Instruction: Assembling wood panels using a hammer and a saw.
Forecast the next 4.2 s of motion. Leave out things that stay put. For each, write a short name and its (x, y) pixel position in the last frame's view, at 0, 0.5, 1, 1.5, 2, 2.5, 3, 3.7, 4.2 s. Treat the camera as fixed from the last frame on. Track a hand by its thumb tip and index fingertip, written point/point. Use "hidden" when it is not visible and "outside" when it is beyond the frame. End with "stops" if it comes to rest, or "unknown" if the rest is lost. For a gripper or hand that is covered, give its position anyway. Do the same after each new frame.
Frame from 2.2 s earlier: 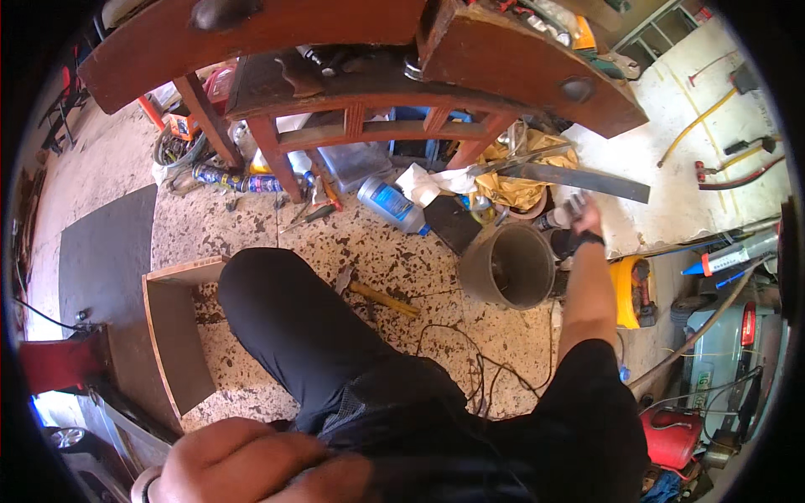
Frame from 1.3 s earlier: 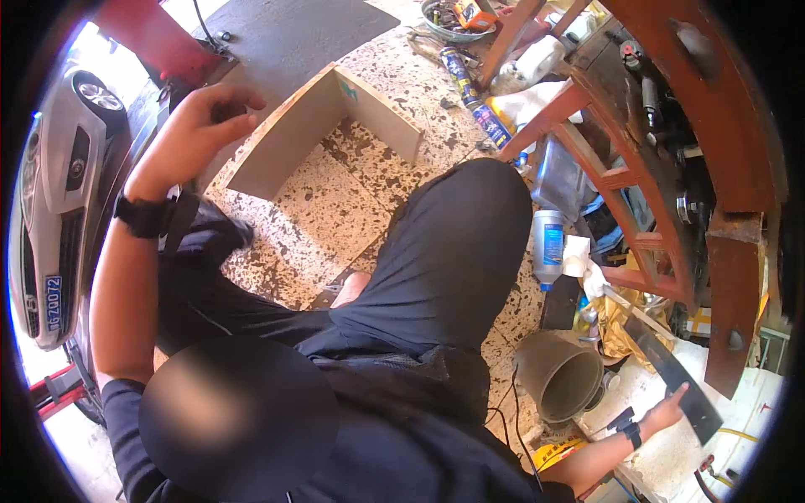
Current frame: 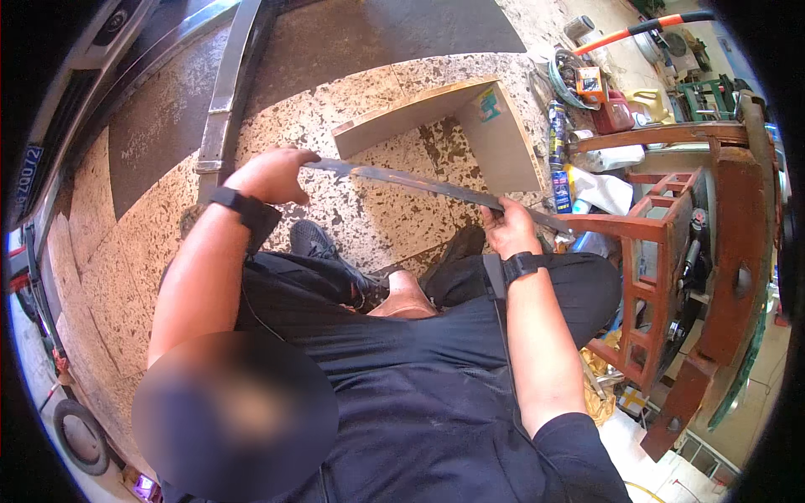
tapered dark metal saw blade: (434, 187) (364, 150) (348, 181) (450, 133) (481, 225) (469, 235) (354, 268) (389, 233) (382, 224)
left hand: (303, 199)/(315, 159) (267, 105)/(273, 95) (302, 124)/(315, 119) (307, 111)/(315, 87) (317, 157)/(322, 125) (335, 165)/(338, 127) (347, 196)/(347, 202) (365, 191)/(362, 193) (344, 136)/(317, 114)
right hand: (504, 196)/(500, 196) (460, 205)/(455, 206) (370, 240)/(386, 225) (378, 193)/(383, 194) (369, 174)/(372, 168) (371, 178)/(377, 167) (345, 221)/(346, 199) (392, 274)/(394, 247) (395, 273)/(396, 238)

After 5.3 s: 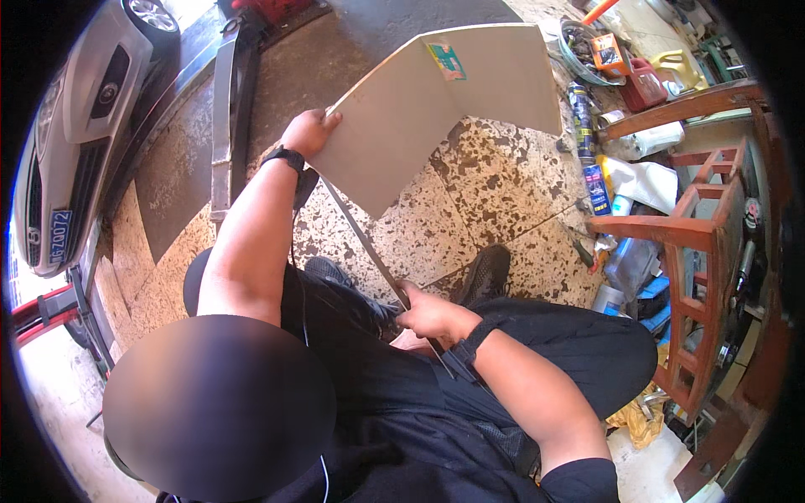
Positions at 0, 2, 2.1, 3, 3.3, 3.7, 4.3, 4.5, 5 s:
tapered dark metal saw blade: (375, 258) (375, 255) (375, 255) (348, 229) (356, 226) (353, 200) (339, 218) (337, 223) (330, 228)
left hand: (339, 116)/(328, 125) (342, 120)/(328, 119) (342, 121)/(328, 119) (331, 192)/(321, 185) (343, 193)/(324, 186) (333, 166)/(320, 157) (327, 190)/(315, 176) (323, 186)/(312, 170) (319, 196)/(306, 173)
right hand: (400, 323)/(400, 286) (399, 313)/(397, 283) (400, 313)/(398, 283) (385, 295)/(377, 253) (395, 291)/(388, 252) (394, 269)/(386, 234) (367, 294)/(370, 255) (357, 296)/(362, 254) (350, 307)/(357, 262)

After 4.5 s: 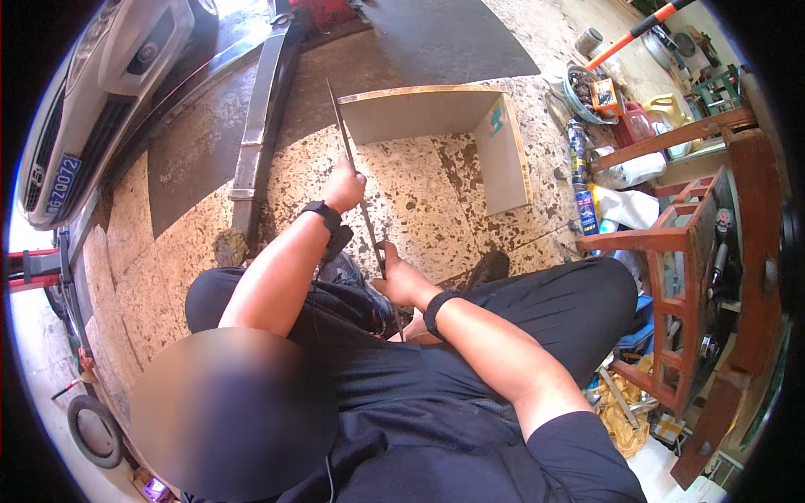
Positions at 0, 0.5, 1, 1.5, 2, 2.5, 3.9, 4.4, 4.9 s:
tapered dark metal saw blade: (365, 211) (359, 215) (369, 212) (392, 176) (405, 165) (418, 130) (421, 210) stops
L-shaped grey wood panel assembly: (447, 113) (447, 113) (447, 113) (447, 113) (466, 113) (411, 85) (402, 89) stops
left hand: (358, 176)/(347, 162) (355, 183)/(344, 162) (368, 192)/(355, 160) (355, 125)/(343, 109) (381, 112)/(373, 97) (352, 117)/(338, 117) (325, 144)/(319, 145) (328, 146)/(325, 146) (329, 147)/(326, 147)
right hand: (375, 281)/(384, 244) (366, 292)/(376, 251) (368, 288)/(381, 257) (382, 257)/(392, 225) (429, 256)/(429, 225) (475, 227)/(465, 203) (499, 267)/(481, 251) stops

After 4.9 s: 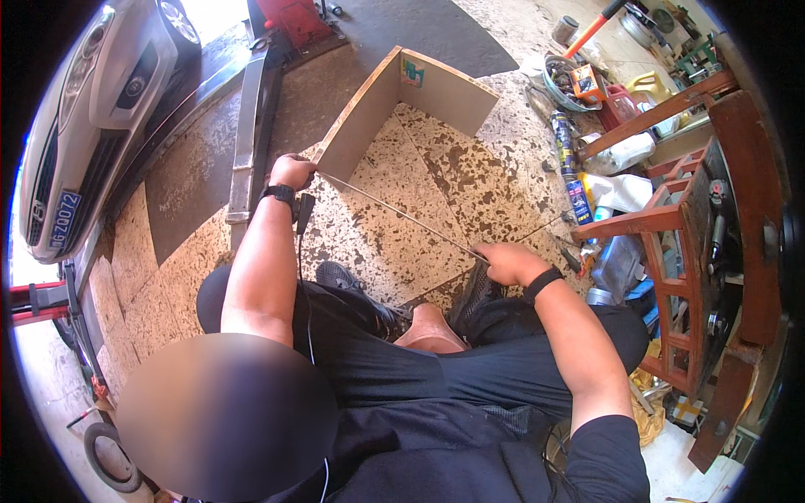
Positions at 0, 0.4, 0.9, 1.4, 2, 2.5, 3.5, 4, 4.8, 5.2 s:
tapered dark metal saw blade: (405, 216) (405, 214) (438, 210) (522, 205) (515, 229) stops
L-shaped grey wood panel assembly: (380, 99) (380, 99) (382, 98) (390, 95) (416, 108) (460, 108) (412, 132) (500, 154) (437, 95) (438, 101)
left hand: (315, 165)/(312, 165) (315, 168)/(310, 165) (321, 162)/(312, 156) (343, 145)/(327, 135) (352, 143)/(349, 147) (336, 229)/(355, 202) (336, 90)/(344, 72) (391, 82)/(400, 65) (326, 98)/(309, 57) (302, 112)/(312, 68)
right hand: (492, 268)/(476, 252) (493, 268)/(477, 251) (518, 251)/(508, 242) (557, 259)/(561, 243) (519, 137)/(546, 135) (567, 79)/(540, 66) (519, 94)/(484, 102) (544, 64)/(523, 56) (568, 117)/(538, 110) (583, 136)/(553, 116)

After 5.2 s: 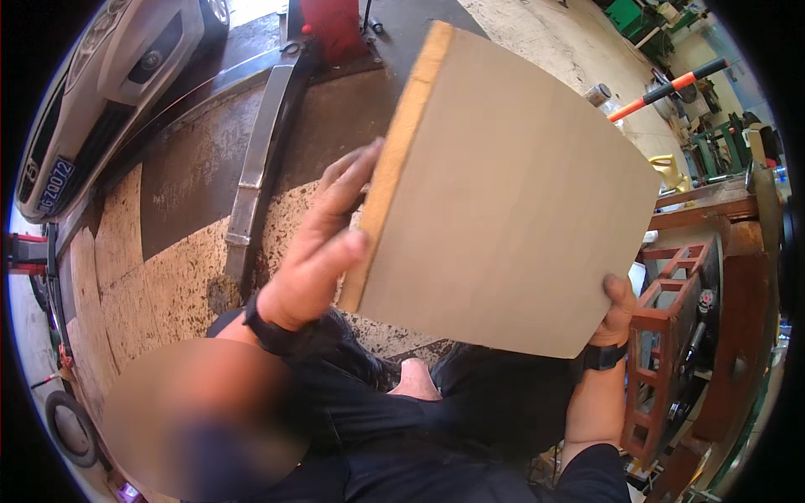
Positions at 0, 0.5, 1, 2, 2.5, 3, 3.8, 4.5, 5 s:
L-shaped grey wood panel assembly: (491, 207) (471, 223) (455, 226) (475, 231) (475, 236) (495, 230) (493, 228) (495, 230) (476, 242)
left hand: (372, 240)/(377, 151) (383, 271)/(362, 187) (333, 242)/(371, 162) (422, 280)/(390, 177) (416, 279)/(396, 191) (422, 314)/(405, 190) (387, 286)/(388, 200) (385, 264)/(375, 198) (369, 242)/(351, 141)
right hand: (613, 276)/(588, 238) (582, 272)/(566, 237) (592, 247)/(563, 233) (593, 249)/(566, 238) (595, 252)/(563, 239) (626, 254)/(599, 236) (630, 265)/(602, 237) (636, 283)/(610, 244) (625, 299)/(604, 253)

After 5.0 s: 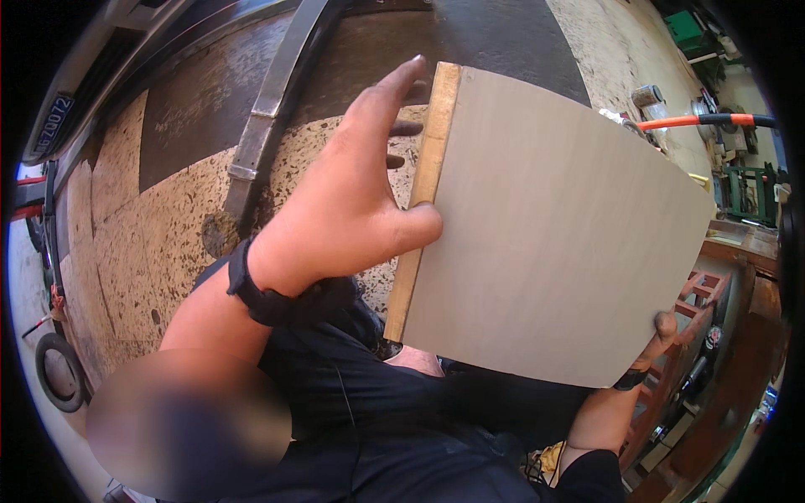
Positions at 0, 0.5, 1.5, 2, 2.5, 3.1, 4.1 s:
L-shaped grey wood panel assembly: (541, 226) (534, 268) (509, 277) (507, 274) (493, 223) (499, 229) (500, 237)
left hand: (422, 203)/(420, 67) (443, 202)/(451, 131) (391, 99)/(426, 149) (383, 93)/(425, 145) (354, 76)/(356, 52) (354, 67)/(371, 68) (343, 46)/(395, 73)
right hand: (661, 323)/(649, 267) (661, 329)/(645, 271) (633, 303)/(616, 261) (635, 302)/(615, 261) (635, 292)/(626, 238) (626, 289)/(624, 242) (625, 283)/(623, 237)

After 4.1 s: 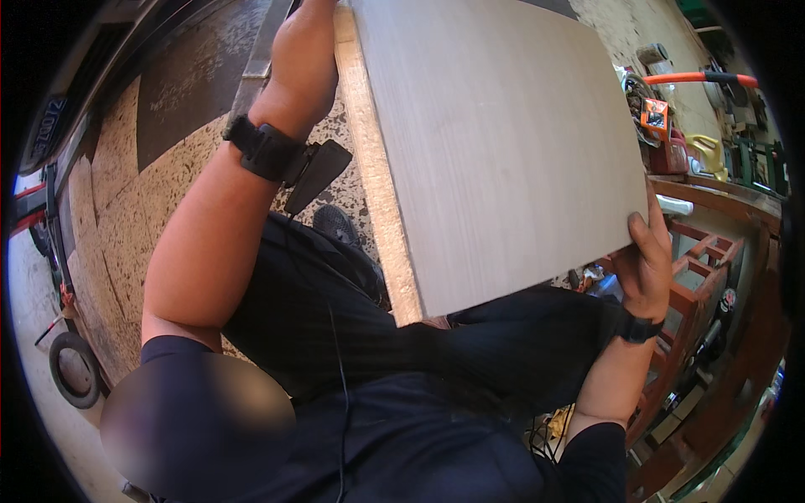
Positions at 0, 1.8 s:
L-shaped grey wood panel assembly: (491, 151) (475, 105)
left hand: outside (421, 188)/(449, 117)
right hand: (637, 213)/(631, 170) (547, 181)/(541, 169)

